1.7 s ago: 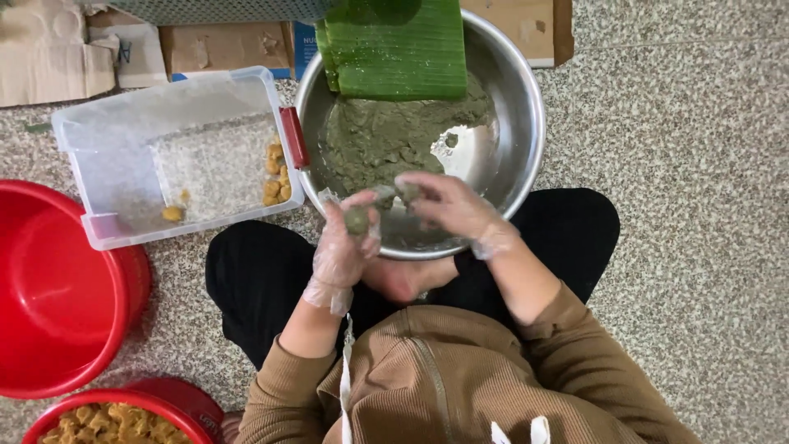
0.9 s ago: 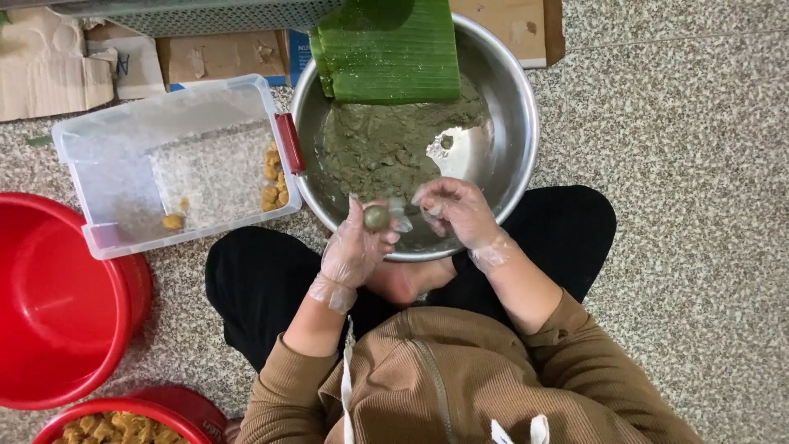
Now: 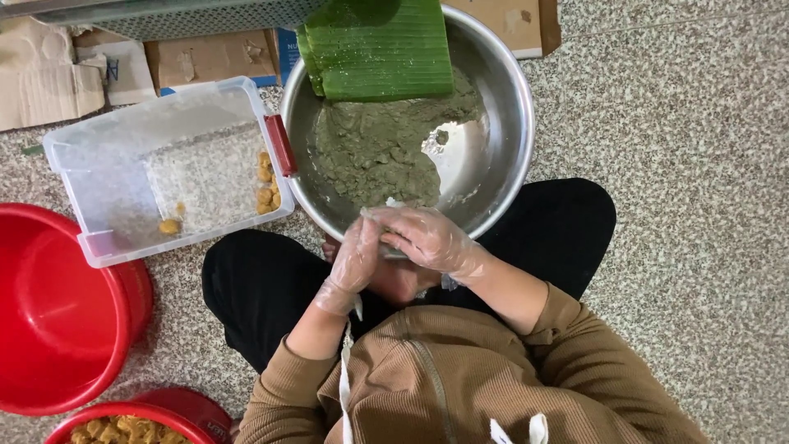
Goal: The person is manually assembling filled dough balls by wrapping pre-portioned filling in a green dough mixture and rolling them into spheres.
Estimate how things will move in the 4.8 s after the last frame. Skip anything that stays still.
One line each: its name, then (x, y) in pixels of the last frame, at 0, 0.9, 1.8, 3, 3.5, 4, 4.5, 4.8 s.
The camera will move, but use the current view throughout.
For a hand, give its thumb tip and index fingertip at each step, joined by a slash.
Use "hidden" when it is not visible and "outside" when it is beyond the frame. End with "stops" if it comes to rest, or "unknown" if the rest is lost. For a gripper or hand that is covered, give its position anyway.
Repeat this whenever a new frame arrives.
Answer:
green dough ball: hidden hidden hidden hidden hidden hidden (394, 204) (382, 218)
left hand: (382, 231)/(378, 206) (362, 208)/(383, 226) (350, 201)/(377, 200) outside (337, 209)/(351, 200) (376, 213)/(382, 211) (362, 190)/(397, 201) (368, 196)/(389, 207)
right hand: (375, 236)/(372, 222) (379, 233)/(366, 214) (382, 240)/(369, 201) (413, 173)/(412, 170) (401, 212)/(420, 185) (414, 195)/(426, 180) (386, 217)/(394, 191) (387, 221)/(383, 207)

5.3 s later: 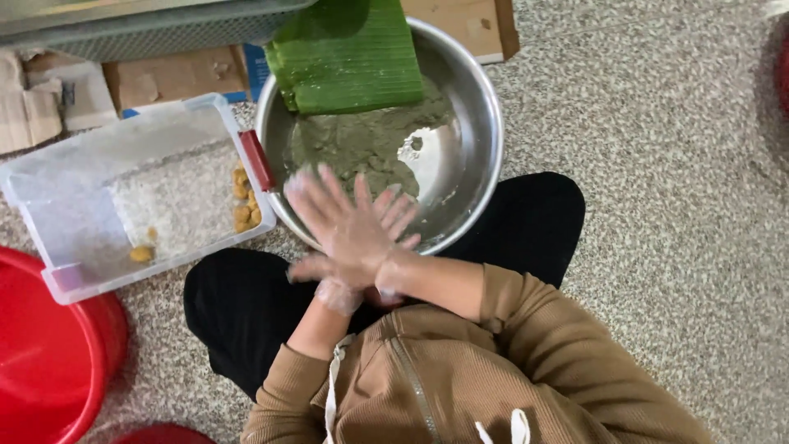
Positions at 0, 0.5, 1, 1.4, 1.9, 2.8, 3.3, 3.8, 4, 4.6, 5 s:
green dough ball: hidden hidden hidden hidden hidden (353, 205) (374, 213) (369, 213) (371, 218) (366, 209) (371, 209)
yellow filling ball: hidden hidden hidden hidden hidden (359, 213) (375, 217) (370, 220) (377, 221) (364, 211) (373, 205)
left hand: (320, 217)/(349, 171) (296, 238)/(345, 179) (299, 217)/(369, 195) (338, 217)/(342, 212) (361, 204)/(368, 202) (346, 208)/(343, 194) (379, 224)/(375, 197) (373, 226)/(361, 193) (372, 222)/(369, 198) (354, 211)/(346, 187) (369, 220)/(361, 192)
right hand: (295, 271)/(292, 188) (293, 258)/(302, 177) (316, 235)/(318, 195) (266, 185)/(271, 180) (248, 190)/(254, 184) (363, 220)/(363, 208) (372, 223)/(366, 201) (373, 220)/(370, 201) (380, 218)/(375, 192) (370, 225)/(372, 184) (373, 218)/(370, 198)

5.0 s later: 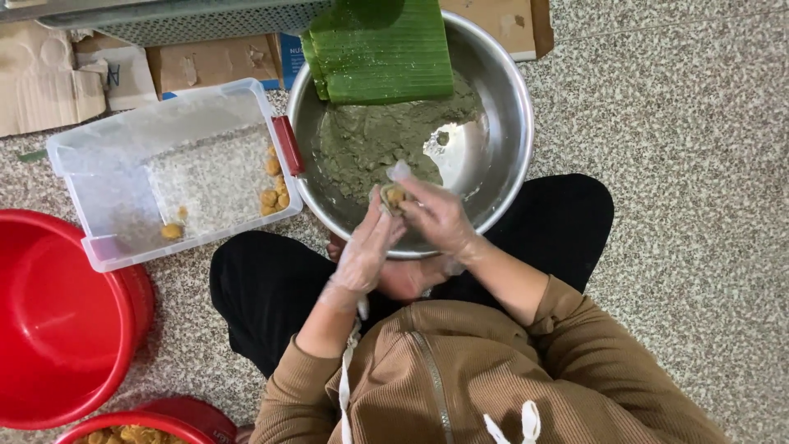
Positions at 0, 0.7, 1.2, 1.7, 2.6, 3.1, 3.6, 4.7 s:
green dough ball: (392, 199) (392, 210) (389, 209) (398, 218) (393, 220) (400, 217) (387, 217) hidden
yellow filling ball: (394, 195) (391, 208) (388, 211) hidden hidden hidden hidden hidden
left hand: (390, 210)/(383, 181) (380, 211)/(381, 191) (386, 219)/(379, 194) (396, 223)/(393, 202) (389, 222)/(393, 206) (399, 221)/(393, 202) (375, 205)/(383, 197) (386, 213)/(380, 198)
right hand: (394, 207)/(392, 188) (384, 227)/(388, 197) (398, 226)/(391, 197) (394, 236)/(392, 201) (400, 227)/(388, 204) (395, 227)/(394, 205) (414, 202)/(413, 202) (379, 256)/(365, 210)

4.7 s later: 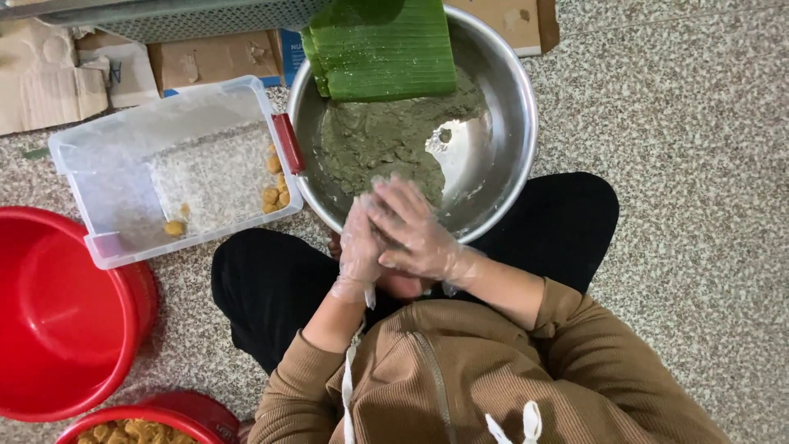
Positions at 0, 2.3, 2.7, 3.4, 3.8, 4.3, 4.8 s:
green dough ball: hidden hidden hidden (431, 192) (408, 198) (380, 204) (383, 199)
right hand: (379, 254)/(366, 208) (404, 196)/(407, 178) (410, 194)/(440, 174) (435, 212)/(430, 194) (387, 235)/(401, 215) (408, 204)/(400, 166) (353, 201)/(368, 130)

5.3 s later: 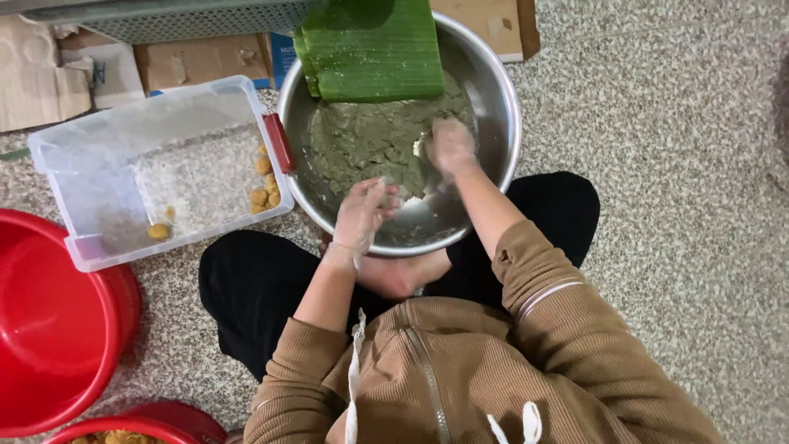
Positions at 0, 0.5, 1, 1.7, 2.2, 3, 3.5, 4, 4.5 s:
green dough ball: (381, 192) (384, 187) (383, 198) (369, 181) (376, 185) (386, 190) (400, 193) stops
left hand: (381, 184)/(380, 181) (377, 183)/(384, 178) (384, 192)/(384, 189) (348, 181)/(366, 185) (397, 203)/(401, 197) (392, 206)/(391, 186) (401, 201)/(399, 178) (390, 197)/(387, 173) (390, 200)/(392, 187)
right hand: (428, 138)/(436, 138) (388, 199)/(390, 187) (391, 187)/(378, 158) (369, 199)/(370, 163) (267, 183)/(275, 187) (392, 209)/(398, 176) (393, 208)/(398, 163) (392, 212)/(389, 177) (393, 220)/(390, 175)

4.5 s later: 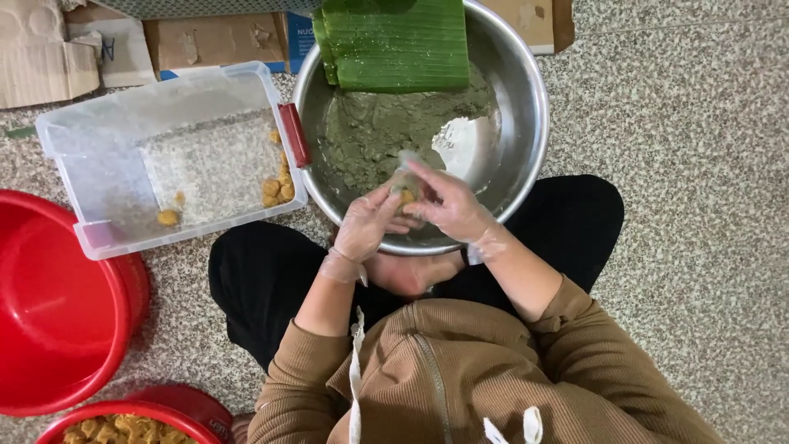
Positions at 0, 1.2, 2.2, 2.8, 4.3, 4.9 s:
green dough ball: (406, 189) (398, 194) (395, 202) (400, 198) (402, 191) (392, 195)
left hand: (395, 192)/(398, 178) (387, 195)/(393, 172) (404, 205)/(393, 169) (405, 204)/(406, 174) (402, 213)/(393, 183) (383, 195)/(390, 177)
right hand: (397, 214)/(396, 167) (394, 210)/(390, 178) (394, 229)/(395, 184) (402, 207)/(402, 182) (404, 201)/(410, 182) (405, 202)/(399, 176)

